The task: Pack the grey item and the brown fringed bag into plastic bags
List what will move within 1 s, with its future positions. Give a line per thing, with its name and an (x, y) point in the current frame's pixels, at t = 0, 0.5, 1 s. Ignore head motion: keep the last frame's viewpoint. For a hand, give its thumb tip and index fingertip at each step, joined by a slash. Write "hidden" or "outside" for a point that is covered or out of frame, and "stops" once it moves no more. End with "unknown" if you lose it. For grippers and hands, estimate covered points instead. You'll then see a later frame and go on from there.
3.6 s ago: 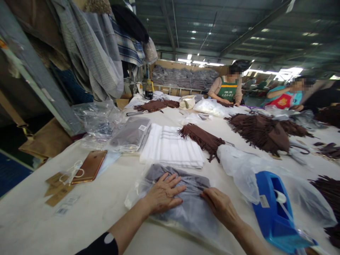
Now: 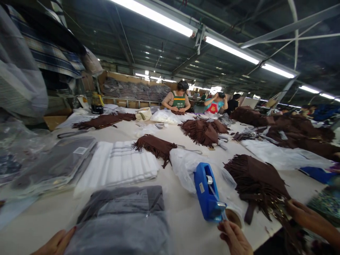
right hand: (225, 222)/(221, 223) (212, 231)/(215, 232) (89, 242)/(100, 249)

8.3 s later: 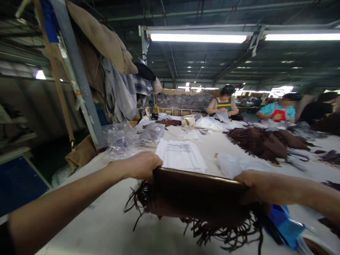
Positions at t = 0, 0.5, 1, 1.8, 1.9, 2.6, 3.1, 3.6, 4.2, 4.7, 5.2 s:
brown fringed bag: (199, 202) (190, 167) (184, 212) (182, 213) (181, 214) (176, 211) (173, 214) (175, 214) (176, 212) stops
left hand: (151, 182)/(154, 178) (151, 161)/(156, 159) (155, 231)/(164, 216) (204, 219)/(203, 200) (203, 219)/(202, 200) (200, 221)/(196, 198) (203, 222)/(199, 200) (206, 217)/(202, 201) (170, 223)/(171, 209) (113, 225)/(120, 224) (93, 237)/(108, 228)
right hand: (248, 207)/(239, 210) (231, 184)/(216, 175) unknown

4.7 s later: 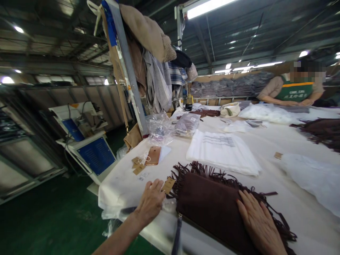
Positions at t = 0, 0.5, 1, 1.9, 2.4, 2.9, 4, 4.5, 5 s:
brown fringed bag: (218, 209) (219, 209) (219, 209) (211, 204) (210, 200) (211, 202) (223, 210) (220, 208) (223, 213)
left hand: (158, 196)/(163, 198) (145, 200)/(154, 197) (169, 213)/(169, 201) (178, 195)/(175, 206) (179, 184)/(188, 204) (181, 166)/(193, 173) outside (254, 247)/(259, 231) (246, 247)/(260, 241)

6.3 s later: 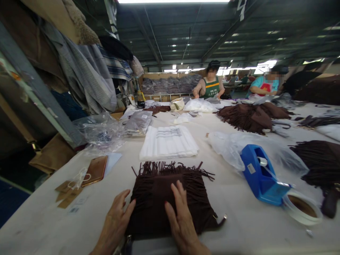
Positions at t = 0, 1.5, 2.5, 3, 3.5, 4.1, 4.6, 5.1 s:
brown fringed bag: (167, 202) (170, 201) (172, 179) (169, 175) (176, 201) (177, 185) stops
left hand: (133, 199)/(130, 191) (140, 182)/(137, 185) (152, 166)/(159, 174) (166, 180)/(179, 166) (167, 229)/(180, 219) (174, 215)/(180, 186) (123, 214)/(129, 212) (129, 217)/(128, 217)

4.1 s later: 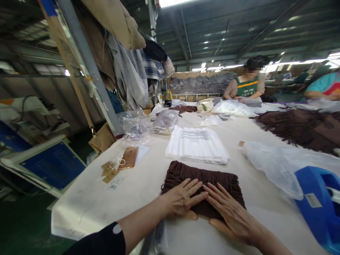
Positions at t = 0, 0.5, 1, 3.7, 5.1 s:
left hand: (197, 222)/(207, 193) (149, 202)/(154, 202) (154, 208)/(153, 207) (241, 206)/(242, 208) (193, 176)/(194, 175)
right hand: (211, 219)/(202, 194) (215, 230)/(207, 215) (218, 233)/(209, 220) (309, 229)/(294, 230) (227, 192)/(225, 197)

